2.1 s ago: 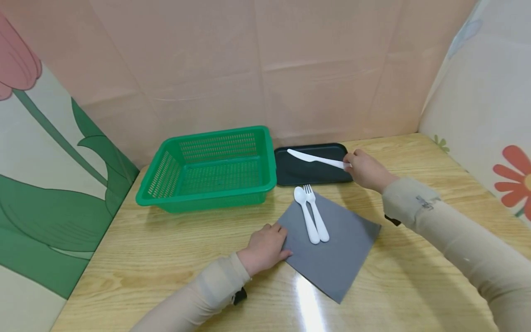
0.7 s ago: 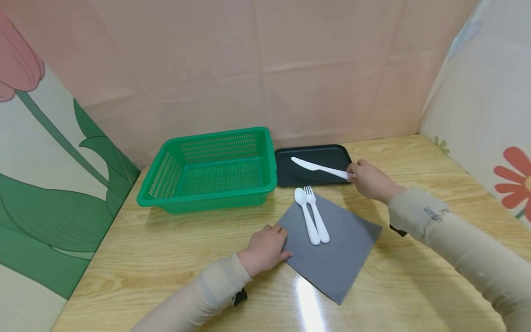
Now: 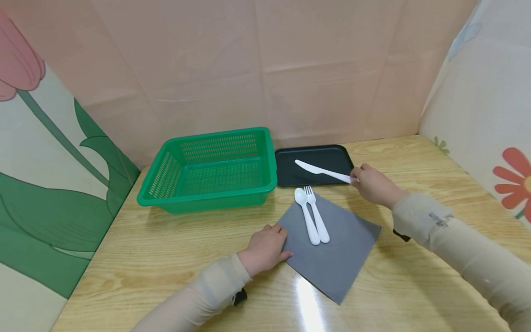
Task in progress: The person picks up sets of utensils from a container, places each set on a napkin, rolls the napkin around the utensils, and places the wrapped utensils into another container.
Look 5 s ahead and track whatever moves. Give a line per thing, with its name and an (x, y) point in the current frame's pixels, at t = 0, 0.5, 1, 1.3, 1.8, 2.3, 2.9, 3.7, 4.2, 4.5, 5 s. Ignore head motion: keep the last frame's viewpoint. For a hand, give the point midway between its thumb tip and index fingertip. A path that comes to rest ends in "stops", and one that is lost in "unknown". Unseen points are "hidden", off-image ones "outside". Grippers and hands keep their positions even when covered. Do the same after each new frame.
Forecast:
white plastic knife: (325, 172) (326, 175) (327, 177) (327, 177) (328, 179) (329, 180) (329, 181) (330, 183) (331, 185) stops
right hand: (362, 182) (364, 185) (364, 188) (363, 189) (364, 191) (363, 193) (365, 195) (366, 197) (365, 200) (365, 201) (366, 205)

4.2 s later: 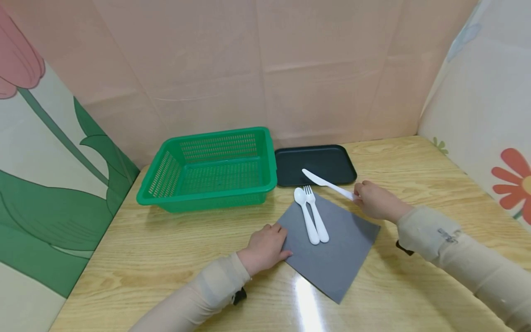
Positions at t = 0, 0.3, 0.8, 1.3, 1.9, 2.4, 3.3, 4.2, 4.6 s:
white plastic knife: (330, 184) (330, 186) (331, 188) (331, 190) (333, 194) (333, 196) (334, 201) stops
right hand: (365, 200) (365, 201) (365, 205) (366, 207) (367, 211) (368, 213) (368, 221) (370, 226) (371, 226)

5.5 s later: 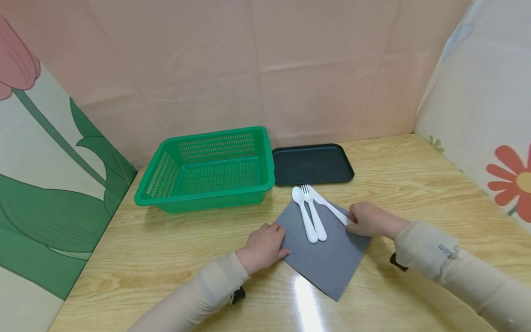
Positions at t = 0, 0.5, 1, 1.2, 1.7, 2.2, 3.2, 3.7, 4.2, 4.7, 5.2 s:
left hand: (295, 246) (296, 246) (296, 245) (296, 245) (296, 245) (296, 245) (304, 257) stops
right hand: (360, 226) (348, 228) (342, 227) (341, 228) (338, 229) (338, 229) (355, 246) (363, 257) (362, 257) (360, 254) (360, 252)

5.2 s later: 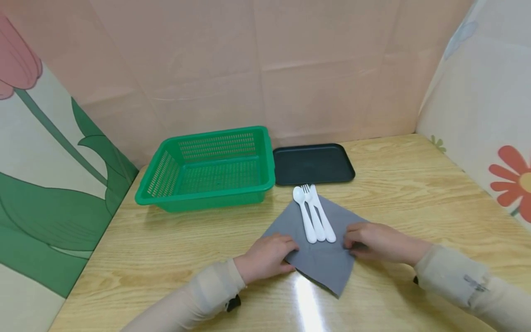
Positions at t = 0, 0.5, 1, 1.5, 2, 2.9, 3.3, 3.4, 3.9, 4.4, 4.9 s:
gray cloth napkin: (324, 245) (323, 246) (323, 243) (320, 232) (317, 226) stops
left hand: (306, 260) (309, 256) (303, 247) (301, 244) (299, 237) (296, 233) (294, 235) (294, 235) (294, 235) (295, 234) (304, 230)
right hand: (360, 252) (359, 243) (365, 241) (361, 238) (359, 232) (358, 230) (357, 230) (356, 230) (355, 230) (355, 229) (347, 228)

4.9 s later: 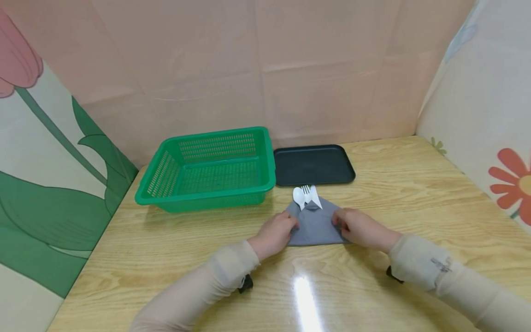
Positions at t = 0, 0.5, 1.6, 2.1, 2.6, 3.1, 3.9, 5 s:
left hand: (304, 231) (313, 238) (314, 235) (314, 236) (318, 235) (327, 234) stops

